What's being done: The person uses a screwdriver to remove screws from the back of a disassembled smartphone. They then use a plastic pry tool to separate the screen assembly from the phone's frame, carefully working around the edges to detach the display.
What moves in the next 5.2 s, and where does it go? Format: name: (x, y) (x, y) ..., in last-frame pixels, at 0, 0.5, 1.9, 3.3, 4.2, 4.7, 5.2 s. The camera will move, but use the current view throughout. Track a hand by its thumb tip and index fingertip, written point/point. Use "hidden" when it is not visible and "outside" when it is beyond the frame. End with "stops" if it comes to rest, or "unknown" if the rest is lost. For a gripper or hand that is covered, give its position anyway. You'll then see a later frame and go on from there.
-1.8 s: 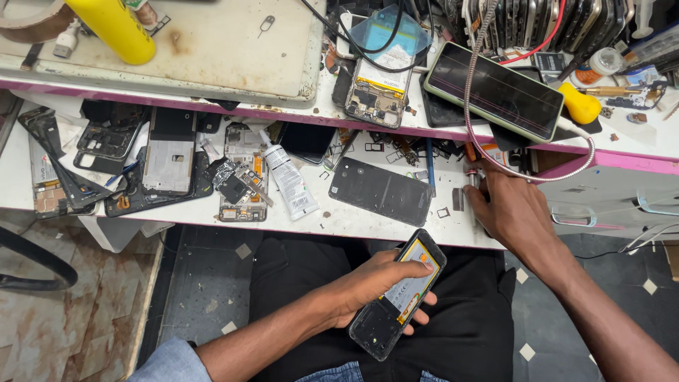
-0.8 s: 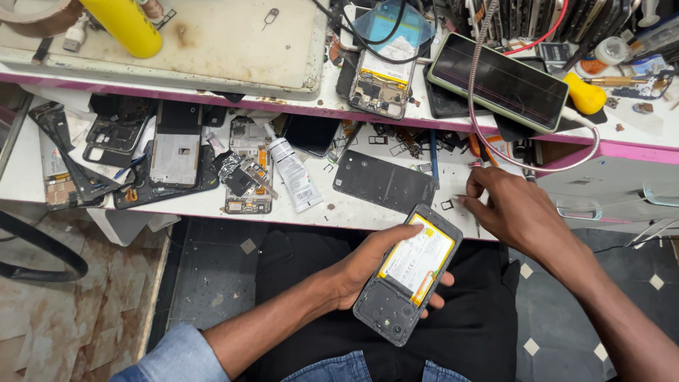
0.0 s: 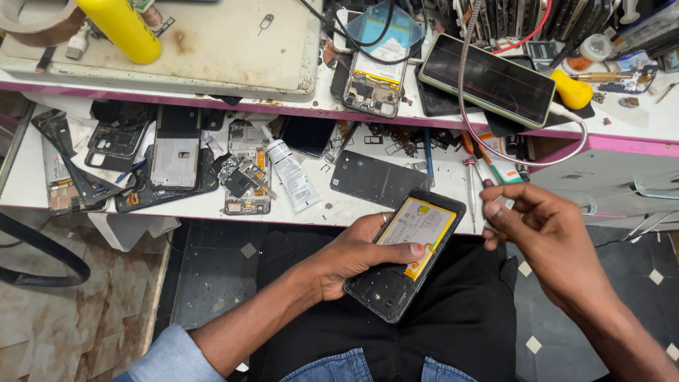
black smartphone without back cover: (405, 256) (403, 262) (366, 239) (395, 257) (398, 252) (396, 247) (389, 270)
small flat gray pry tool: (490, 202) hidden (440, 225) (441, 242) (439, 244) (437, 245) (433, 259)
left hand: (420, 250)/(423, 241) (424, 241)/(425, 266) (364, 185)/(375, 188) (419, 240)/(422, 236) (431, 255)/(423, 244) (431, 261)/(418, 252) (400, 226)/(405, 229)
right hand: (489, 209)/(483, 195) (460, 257)/(451, 216) (444, 228)/(431, 208) (444, 243)/(442, 232) (442, 245)/(447, 234) (445, 249)/(440, 240) (439, 256)/(431, 243)

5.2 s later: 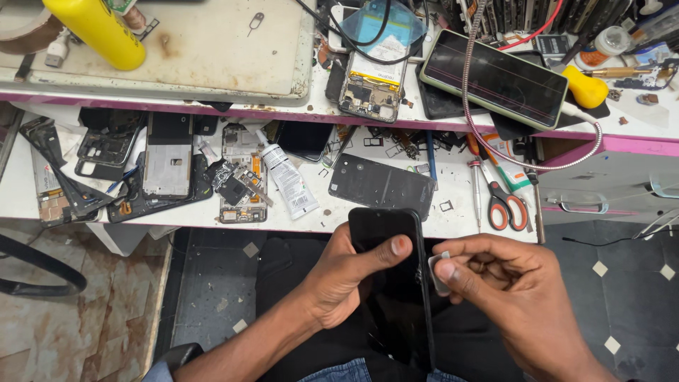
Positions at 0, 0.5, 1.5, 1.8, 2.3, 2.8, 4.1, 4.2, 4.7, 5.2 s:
black smartphone without back cover: (393, 289) (378, 264) (372, 257) (368, 256) (363, 247) (364, 243) (365, 209) stops
small flat gray pry tool: (439, 273) (423, 290) (414, 271) (419, 272) (418, 291) hidden (464, 227) (470, 230) (455, 251) (445, 249)
left hand: (403, 243)/(409, 243) (375, 219)/(383, 211) (394, 234)/(392, 222) (377, 220)/(373, 200) (360, 203)/(360, 192) (382, 215)/(385, 215) (392, 236)/(388, 209) (394, 238)/(391, 212) (400, 249)/(393, 208) (402, 247)/(393, 209)
right hand: (446, 270)/(437, 255) (426, 283)/(420, 271) (419, 276)/(421, 264) (422, 278)/(420, 267) (422, 292)/(417, 283) (414, 284)/(417, 271) (471, 227)/(450, 210) (476, 237)/(463, 206) (461, 259)/(461, 240) (455, 256)/(458, 244)

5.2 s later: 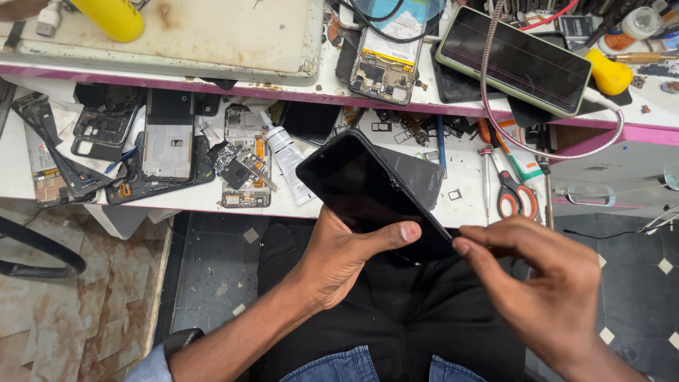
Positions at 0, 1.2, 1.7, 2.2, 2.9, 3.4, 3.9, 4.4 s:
black smartphone without back cover: (375, 197) (385, 200) (480, 276) (438, 266) (437, 270) (432, 262) (425, 261) (430, 269)
small flat gray pry tool: (456, 237) hidden hidden (529, 211) (503, 247) (474, 246) (468, 247) (462, 247)
left hand: (412, 234)/(402, 194) (397, 214)/(399, 189) (451, 297)/(452, 254) (448, 278)/(439, 264) (447, 284)/(436, 269) (443, 278)/(434, 264) (444, 274)/(428, 256) (445, 284)/(428, 269)
right hand: (466, 244)/(470, 231) (430, 267)/(448, 269) (497, 273)/(508, 260) (526, 218)/(504, 185) (500, 257)/(496, 244) (482, 261)/(477, 240) (469, 248)/(480, 238) (474, 259)/(474, 243)

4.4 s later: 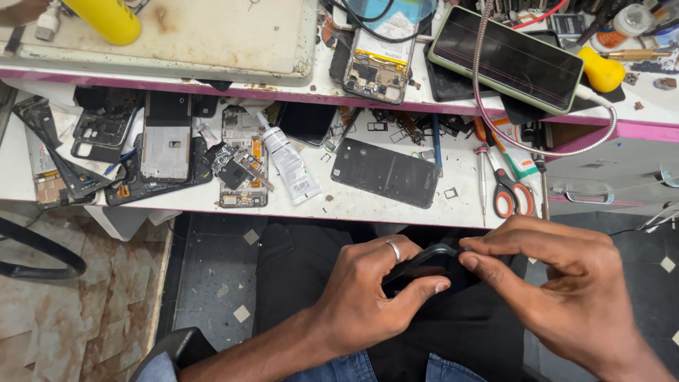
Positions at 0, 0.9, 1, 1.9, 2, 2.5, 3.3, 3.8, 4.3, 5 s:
black smartphone without back cover: (430, 272) (426, 260) (425, 260) (421, 259) (420, 259) (422, 254) (418, 260) (419, 274) (421, 266) (396, 250)
small flat gray pry tool: (462, 249) (486, 239) (479, 241) (467, 245) (471, 245) (487, 243) (479, 240) (466, 253) (473, 249) (455, 271)
left hand: (444, 286)/(428, 272) (436, 265)/(421, 257) (434, 269)/(422, 256) (436, 267)/(418, 251) (436, 268)/(418, 252) (433, 262)/(411, 261) (426, 259)/(403, 262) (417, 231)/(426, 232) (433, 250)/(426, 227) (397, 206)/(403, 203)
right hand: (473, 261)/(473, 246) (494, 246)/(492, 221) (491, 251)/(490, 233) (474, 256)/(477, 249) (472, 256)/(478, 250) (499, 251)/(492, 238) (489, 250)/(494, 236) (479, 247)/(470, 237) (485, 247)/(490, 236) (462, 261)/(460, 260)

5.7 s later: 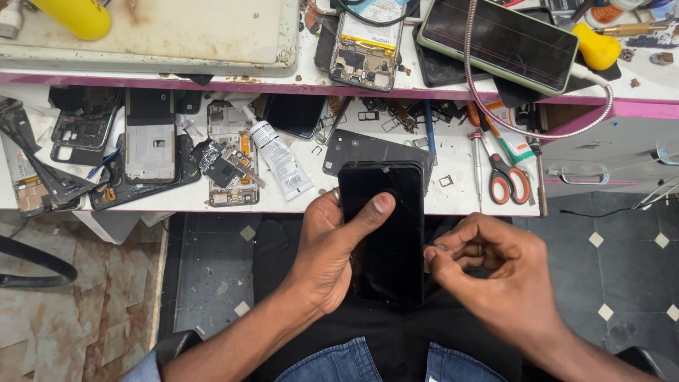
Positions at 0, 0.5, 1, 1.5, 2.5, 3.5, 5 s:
black smartphone without back cover: (383, 235) (379, 236) (371, 231) (366, 227) (364, 222) (365, 227) (360, 224)
small flat gray pry tool: (435, 254) (432, 277) (423, 304) (421, 287) (417, 282) hidden hidden
left hand: (384, 203)/(387, 199) (367, 185)/(379, 193) (356, 178)/(374, 184) (359, 185)/(368, 186) (359, 185)/(365, 180) (351, 173)/(371, 180) (355, 178)/(364, 186)
right hand: (433, 256)/(441, 253) (431, 267)/(431, 268) (424, 295)/(427, 294) (423, 292)/(431, 291) (419, 291)/(420, 290) (419, 271)/(407, 287) (417, 292)/(408, 270)

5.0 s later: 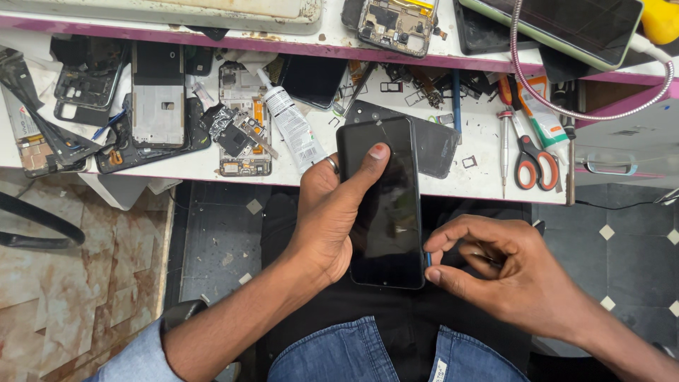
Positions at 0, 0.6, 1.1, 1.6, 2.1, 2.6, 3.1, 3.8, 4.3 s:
black smartphone without back cover: (382, 203) (369, 197) (372, 207) (374, 200) (378, 208) (361, 192) (356, 185) (390, 227) (404, 228)
small flat gray pry tool: hidden hidden hidden (447, 211) (431, 226) (420, 243) (426, 243) hidden hidden
blue-edged SIM tray: (429, 259) (449, 202) (435, 143) (427, 146) stops
left hand: (382, 152)/(389, 161) (365, 147)/(372, 152) (366, 149)/(379, 162) (355, 147)/(374, 149) (372, 158)/(386, 156) (348, 141)/(360, 144) (322, 128)/(350, 137) (381, 161)/(395, 180) (414, 187)/(403, 187)
right hand: (436, 278)/(428, 254) (467, 216)/(467, 205) (456, 156)/(462, 138) (454, 211)/(438, 205) (436, 231)/(432, 215) (423, 250)/(429, 245) (429, 253)/(418, 247) (419, 259)/(430, 279) (411, 264)/(429, 281)

